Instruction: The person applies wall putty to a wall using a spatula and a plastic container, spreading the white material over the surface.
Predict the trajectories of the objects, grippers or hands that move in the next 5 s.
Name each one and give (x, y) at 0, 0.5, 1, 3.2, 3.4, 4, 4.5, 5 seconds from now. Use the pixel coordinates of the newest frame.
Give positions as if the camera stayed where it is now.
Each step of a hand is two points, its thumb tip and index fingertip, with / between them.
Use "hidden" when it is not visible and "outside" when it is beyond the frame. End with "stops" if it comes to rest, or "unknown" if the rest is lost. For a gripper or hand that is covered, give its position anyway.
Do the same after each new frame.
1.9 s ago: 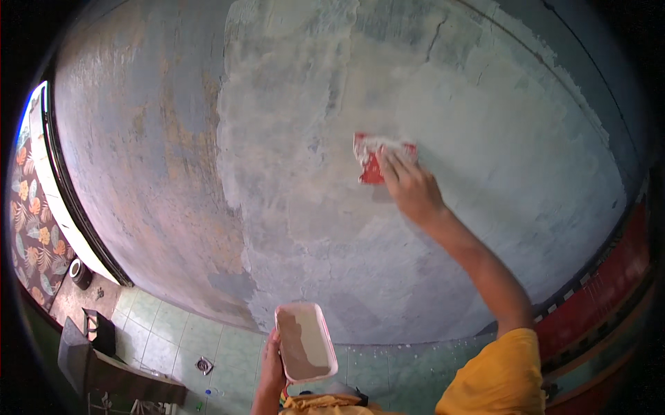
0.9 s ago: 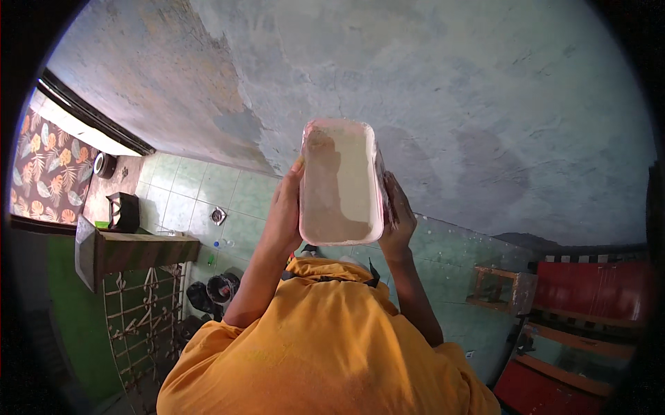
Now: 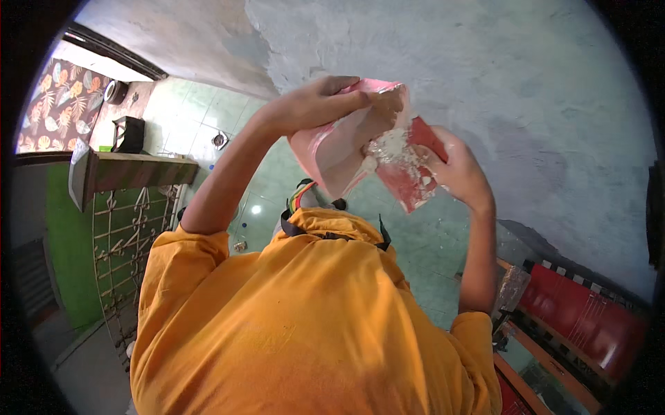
pink plastic putty container: (348, 140) (322, 128) (305, 92) hidden (301, 104) (295, 107) (298, 113) (291, 108)
red putty spatula: (407, 163) (349, 173) hidden hidden hidden hidden hidden hidden
left hand: (374, 96)/(366, 91) (320, 95)/(329, 103) (272, 62)/(304, 57) unknown
right hand: (417, 144)/(421, 132) (359, 153)/(350, 151) unknown

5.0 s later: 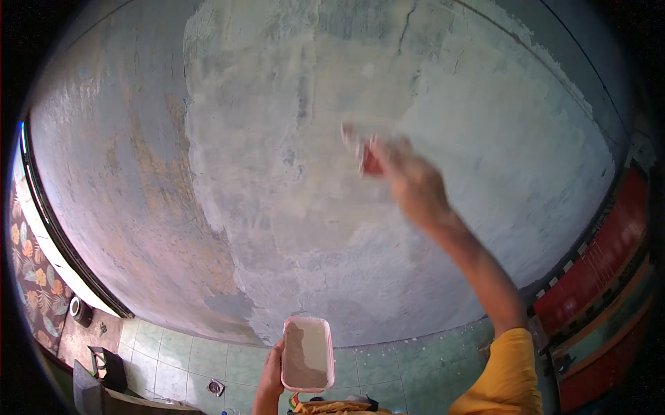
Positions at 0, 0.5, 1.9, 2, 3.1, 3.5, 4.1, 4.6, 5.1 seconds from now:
pink plastic putty container: (308, 355) (307, 354) (323, 337) (325, 336) (382, 338) (393, 340) (392, 343) (369, 356) (343, 367)
red putty spatula: (371, 151) (368, 159) (369, 318) (382, 316) (394, 335) (402, 330) (423, 319) (429, 263) (408, 155)
left hand: (278, 340)/(294, 335) (279, 342)/(294, 334) (288, 322)/(300, 312) (291, 323)/(302, 313) (362, 348)/(354, 333) (375, 346)/(366, 332) (367, 344)/(355, 331) (341, 354)/(335, 334) (311, 363)/(312, 346)
right hand: (388, 164)/(378, 143) (384, 170)/(375, 148) (382, 305)/(374, 305) (396, 304)/(387, 304) (394, 338)/(396, 333) (405, 332)/(404, 326) (433, 309)/(427, 308) (442, 259)/(434, 253) (416, 174)/(411, 149)

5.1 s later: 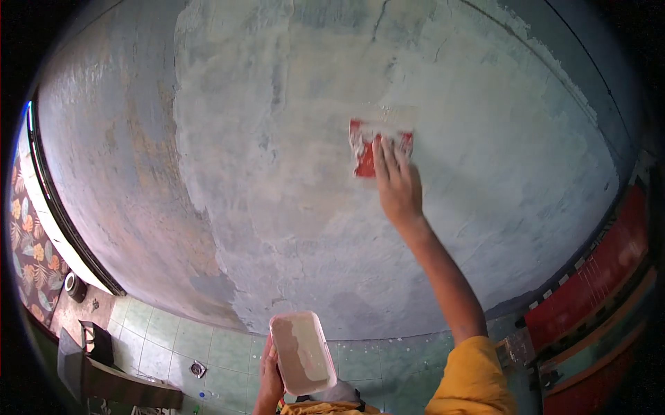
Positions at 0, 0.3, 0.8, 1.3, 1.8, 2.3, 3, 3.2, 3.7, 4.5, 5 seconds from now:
pink plastic putty container: (302, 353) (287, 349) (285, 350) (287, 350) (290, 352) (291, 353) (296, 349) (290, 351) (289, 353) (294, 353) (289, 349)
red putty spatula: (376, 145) (374, 136) (385, 130) (376, 158) (368, 164) (367, 167) (382, 112) (351, 187) (356, 197) (376, 58) (403, 47)
left hand: (270, 343)/(276, 328) (256, 339)/(265, 325) stops
right hand: (384, 165)/(378, 140) (390, 156)/(381, 130) (399, 147)/(391, 122) (398, 164)/(387, 141) (391, 168)/(377, 149) (384, 175)/(377, 151) (389, 138)/(380, 110) (363, 198)/(354, 173) (368, 204)/(361, 186) (390, 71)/(382, 53) (423, 68)/(411, 49)

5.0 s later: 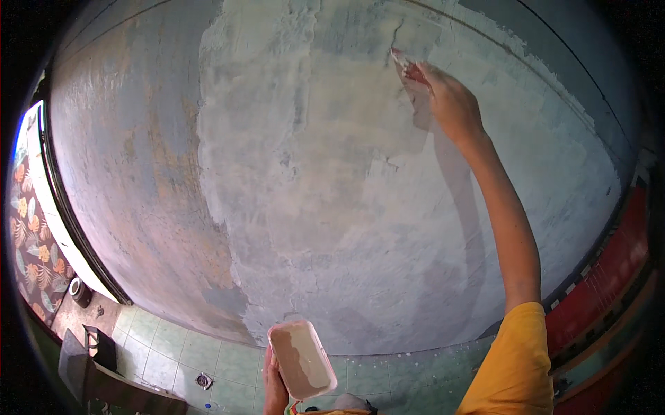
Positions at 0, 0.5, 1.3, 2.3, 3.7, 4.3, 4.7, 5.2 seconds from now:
pink plastic putty container: (301, 359) (308, 359) hidden (311, 344) (320, 357) (313, 366) (318, 351) (328, 357)
red putty spatula: (409, 71) (430, 73) (364, 202) (363, 323) (367, 351) (349, 391) (394, 297) (402, 170)
right hand: (427, 90)/(416, 72) (445, 95)/(435, 68) (375, 206)/(368, 191) (375, 317)/(368, 316) (370, 339)/(371, 330) (348, 378)/(341, 378) (402, 292)/(394, 282) (410, 186)/(405, 162)

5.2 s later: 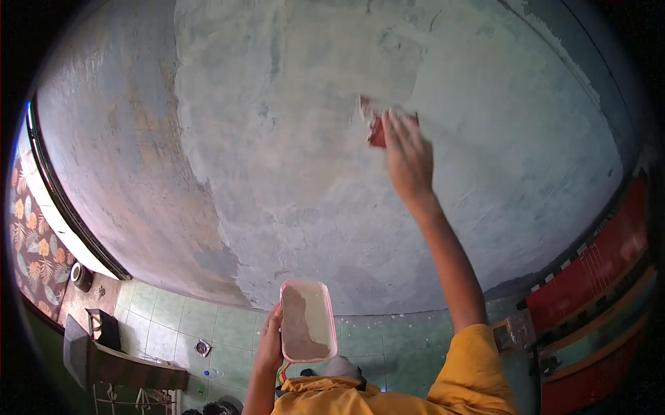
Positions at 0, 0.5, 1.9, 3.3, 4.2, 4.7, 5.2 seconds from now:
pink plastic putty container: (309, 322) (298, 324) (288, 329) (292, 327) (303, 315) stops
red putty spatula: (383, 121) (378, 111) (365, 166) (361, 209) (353, 301) (313, 315) (309, 309)
left hand: (277, 309)/(288, 300) (265, 313)/(278, 304) (255, 318)/(266, 309) (260, 316)/(271, 307) (273, 309)/(278, 293) (280, 319)/(278, 301) (282, 315)/(278, 300)
right hand: (394, 140)/(386, 112) (385, 129)/(377, 104) (378, 176)/(366, 160) (367, 220)/(359, 203) (365, 298)/(367, 289) (318, 320)/(316, 303) (311, 312)/(310, 296)

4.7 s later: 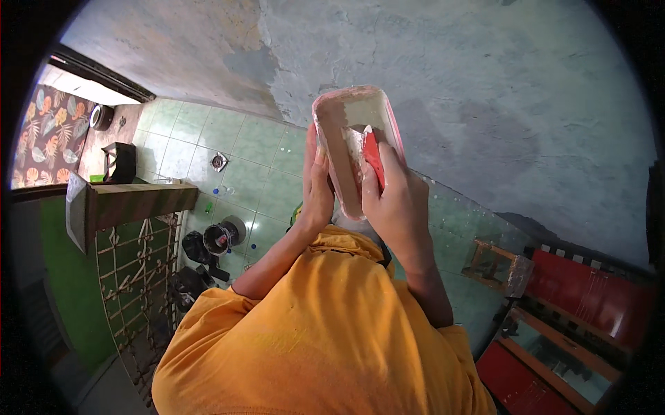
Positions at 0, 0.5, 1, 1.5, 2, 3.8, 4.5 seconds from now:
pink plastic putty container: (353, 145) (354, 146) (342, 148) (364, 145) (415, 161) (370, 149) (360, 154)
red putty spatula: (366, 153) (363, 142) (359, 152) (419, 155) (526, 118) hidden outside
left hand: (316, 144)/(319, 119) (320, 140)/(319, 117) (318, 138)/(316, 114) (326, 128)/(330, 105) (379, 134)/(392, 124) (329, 130)/(341, 112) (320, 139)/(330, 116)
right hand: (369, 163)/(376, 137) (363, 147)/(370, 124) (366, 150)/(375, 129) (434, 146)/(427, 141) (539, 123)/(534, 116) unknown

